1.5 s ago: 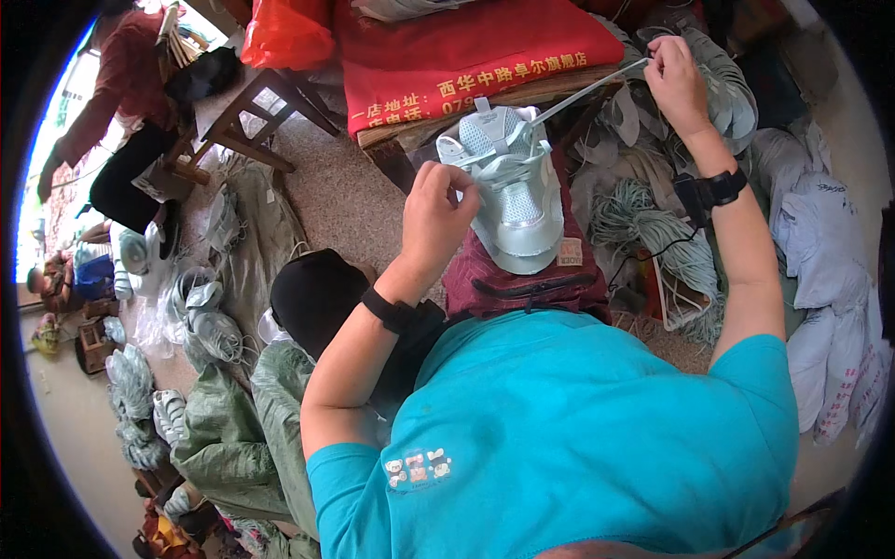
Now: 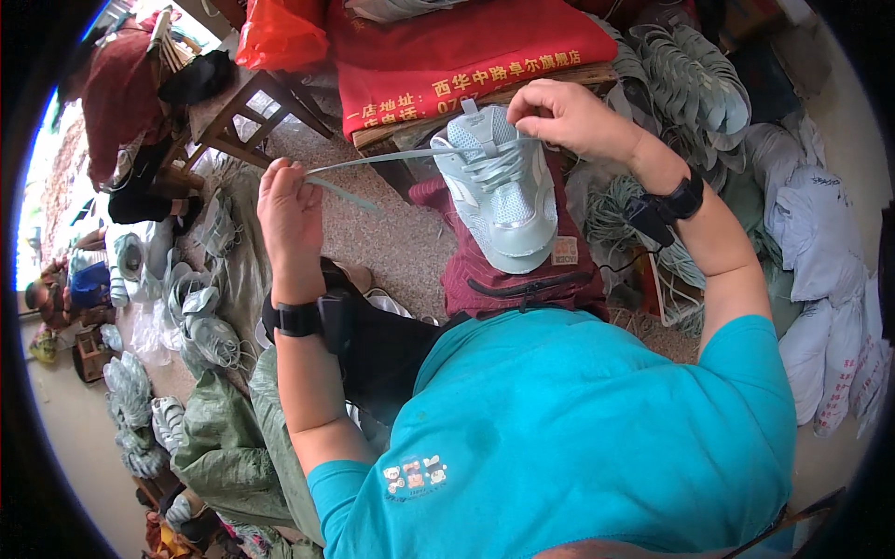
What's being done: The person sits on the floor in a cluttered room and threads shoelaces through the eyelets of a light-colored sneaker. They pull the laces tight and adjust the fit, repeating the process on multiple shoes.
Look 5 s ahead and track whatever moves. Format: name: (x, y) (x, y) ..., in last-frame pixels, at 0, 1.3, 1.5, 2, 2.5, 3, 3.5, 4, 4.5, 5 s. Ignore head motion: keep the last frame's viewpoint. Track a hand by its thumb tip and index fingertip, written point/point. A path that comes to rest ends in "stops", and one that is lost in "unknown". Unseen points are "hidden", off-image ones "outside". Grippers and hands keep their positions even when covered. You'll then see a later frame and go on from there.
pale blue shoelace: (468, 154) (489, 157) (488, 156) (493, 150) (492, 163) (495, 164) (494, 163) (491, 164) (492, 167) (463, 171)
left hand: (291, 165)/(288, 158) (392, 196)/(391, 194) (358, 174)/(374, 184) (221, 211)/(224, 211) (361, 158)/(361, 144) (448, 167)/(450, 174) (446, 164)/(435, 161) (443, 170)/(446, 147) (457, 152)/(449, 157) (439, 66)/(454, 71)
right hand: (522, 126)/(514, 117) (572, 139)/(569, 138) (586, 105)/(577, 111) (688, 68)/(679, 62) (553, 120)/(546, 115) (536, 137)/(536, 129) (539, 139)/(525, 119) (534, 137)/(526, 123) (502, 120)/(513, 130) (458, 140)/(461, 155)

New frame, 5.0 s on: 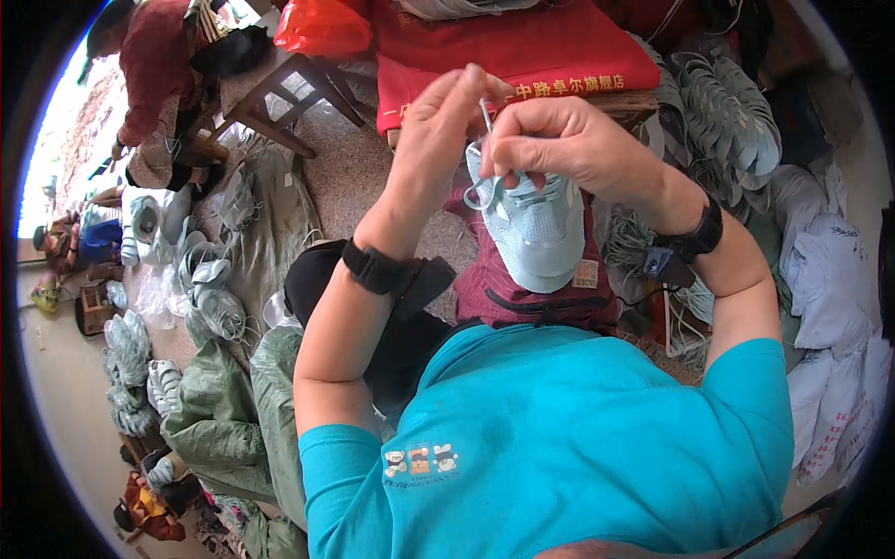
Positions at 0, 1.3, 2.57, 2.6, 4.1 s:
pale blue sneaker upper: (533, 207) (530, 201) (529, 202) (530, 201) (569, 233)
pale blue shoelace: (501, 189) (528, 177) (531, 174) (532, 173) hidden
left hand: (490, 78)/(502, 84) (471, 169)/(475, 186) (484, 155)/(479, 158) (484, 154)/(480, 159) (531, 177)/(526, 181)
right hand: (501, 160)/(501, 174) (579, 145)/(583, 139) (556, 143)/(561, 137) (554, 142)/(561, 134) (630, 153)/(561, 169)

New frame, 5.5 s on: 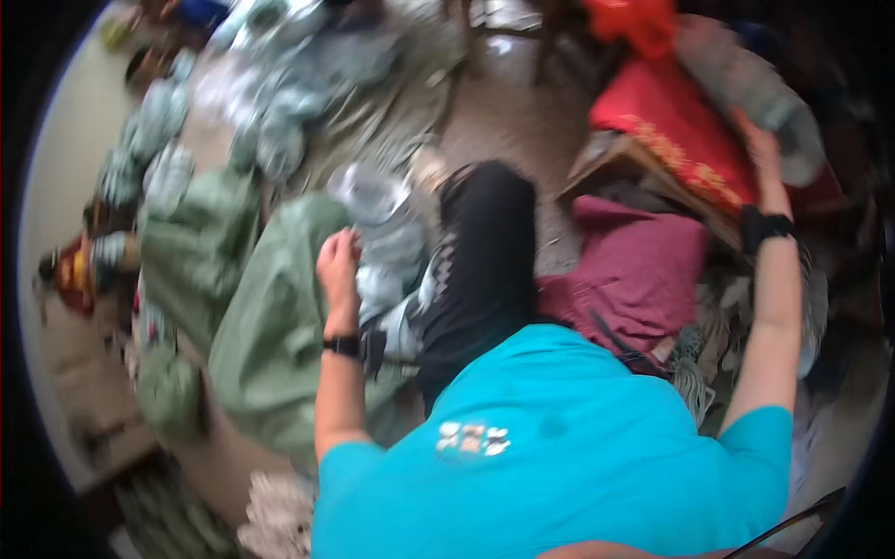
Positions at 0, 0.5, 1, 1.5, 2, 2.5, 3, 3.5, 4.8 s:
pale blue sneaker upper: (790, 137) (770, 110) (774, 111) (773, 116) (768, 110) (771, 114) (759, 117) (769, 129) (763, 141)
stack of nested sneaker uppers: (748, 95) (725, 74) (724, 72) (728, 76) (723, 72) (728, 76) (729, 78) (744, 87) (733, 117)
white tying string: hidden (421, 244) (421, 244) (430, 293) (428, 291) (288, 280) (384, 40) (607, 14) (650, 51)
left hand: (345, 232)/(353, 233) (401, 272)/(405, 275) (472, 293)/(469, 292) (448, 322)/(447, 321) (445, 307)/(440, 305) (262, 312)/(267, 310) outside (609, 2)/(612, 9) (651, 106)/(651, 109)
right hand: (740, 116)/(733, 109) (730, 97)/(724, 92) (734, 100)/(727, 96) (732, 104)/(724, 99) (724, 98)/(717, 93) (723, 99)/(717, 94) (695, 97)/(695, 80) (711, 99)/(708, 87) (758, 122)/(711, 102)

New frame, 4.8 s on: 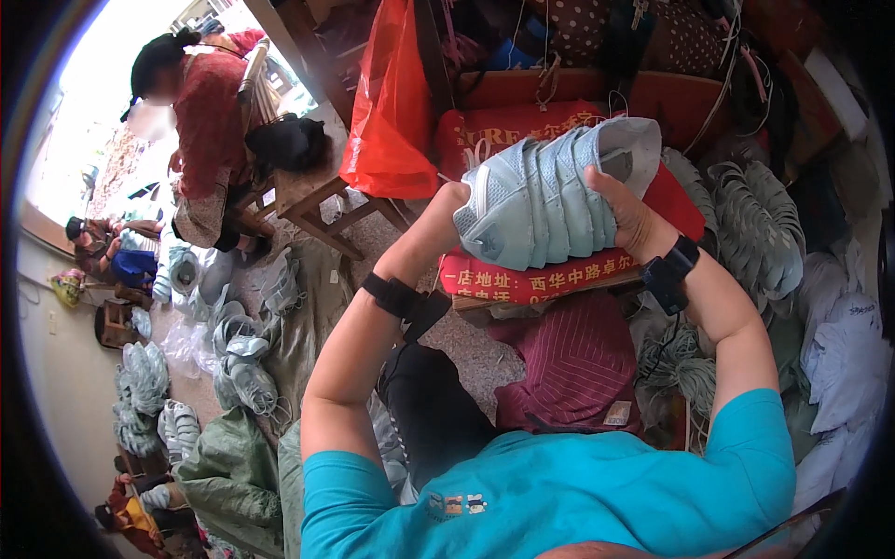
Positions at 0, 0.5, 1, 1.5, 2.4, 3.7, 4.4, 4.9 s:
pale blue sneaker upper: (618, 165) (612, 155) (621, 156) (641, 161) (641, 155) (606, 123) (590, 133) (590, 133)
stack of nested sneaker uppers: (554, 193) (550, 190) (548, 192) (569, 188) (583, 190) (554, 145) (532, 239) (532, 239)
white tying string: (447, 182) (445, 253) (438, 279) (480, 252) (582, 186) (599, 220) (618, 180) (632, 202)
left hand: (493, 219)/(495, 221) (489, 225)/(498, 217) (439, 218)/(448, 209) (586, 243)/(616, 189) (567, 238)/(570, 189) (469, 175)/(418, 127) (332, 339)/(330, 331) (413, 441)/(411, 436)
right hand: (587, 168)/(541, 173) (570, 162)/(533, 169) (566, 146)/(531, 163) (590, 141)/(539, 158) (692, 190)/(586, 188) (551, 168)/(534, 150) (642, 173)/(635, 165) (665, 233)/(655, 224)

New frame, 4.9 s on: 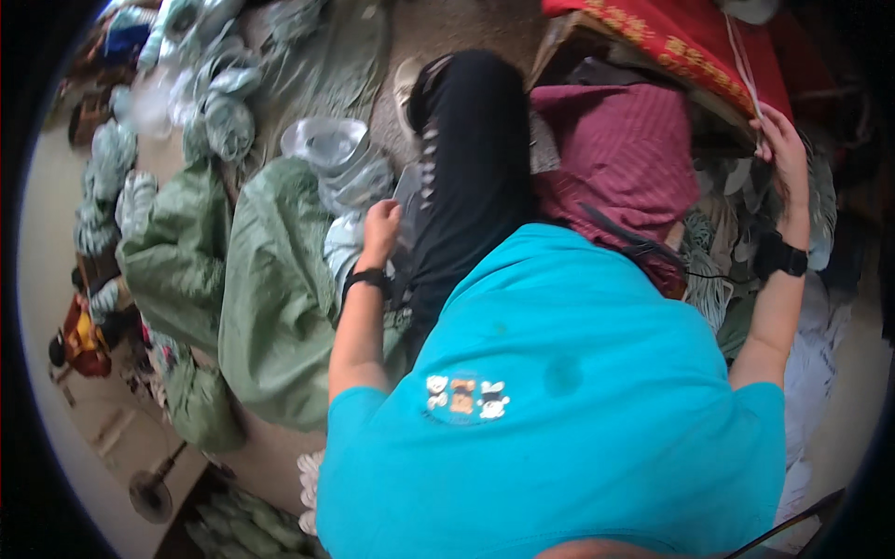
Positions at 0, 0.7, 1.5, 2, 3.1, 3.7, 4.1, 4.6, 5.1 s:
white tying string: (745, 73) (744, 54) (755, 94) stops
pale blue sneaker upper: (406, 196) (395, 164) (645, 126) (648, 143) (613, 142) (656, 148) stops
pale blue shoelace: hidden hidden hidden hidden (685, 264) (695, 228) (694, 192) (710, 202) (669, 183)
left hand: (399, 208)/(396, 202) (369, 170)/(377, 179) (625, 48)/(622, 27) (658, 144)/(642, 58) (633, 120)/(612, 64) (659, 172)/(685, 115) (634, 190)/(627, 206) (666, 205)/(657, 217) (661, 188)/(643, 204)
right hand: (764, 117)/(755, 105) (747, 104)/(735, 93) (722, 165)/(702, 125) (724, 144)/(719, 116) (684, 262)/(687, 261) (698, 210)/(690, 206) (736, 208)/(730, 202) (744, 192)/(744, 173) (679, 199)/(675, 185)

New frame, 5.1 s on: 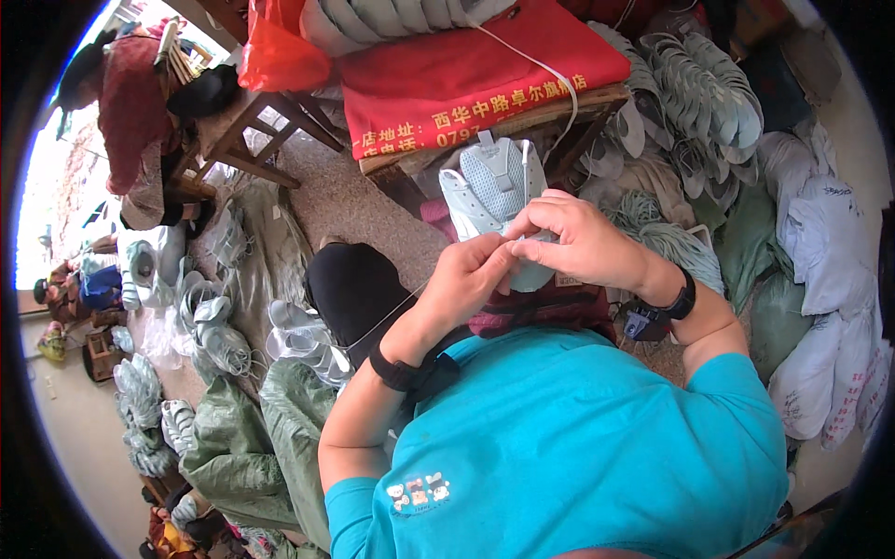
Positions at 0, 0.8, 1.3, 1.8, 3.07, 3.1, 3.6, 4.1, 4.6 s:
pale blue sneaker upper: (499, 198) (504, 220) (516, 223) (497, 220) stops
pale blue shoelace: (515, 240) (470, 133) (486, 128) (480, 137) (515, 222) (515, 222) (514, 225) (507, 231) (495, 224)
left hand: (513, 249)/(513, 270) (481, 173)/(457, 146) (476, 177)/(457, 164) (451, 169)/(449, 170) (496, 249)/(499, 225) (495, 249)/(500, 226) (489, 250)/(499, 227) (493, 246)/(489, 229) (471, 229)/(474, 220)
right hand: (524, 252)/(518, 240) (488, 124)/(481, 114) (500, 126)/(493, 119) (498, 123)/(489, 113) (528, 224)/(530, 213) (528, 224)/(529, 214) (525, 226)/(526, 215) (513, 231)/(518, 220) (508, 221)/(508, 213)

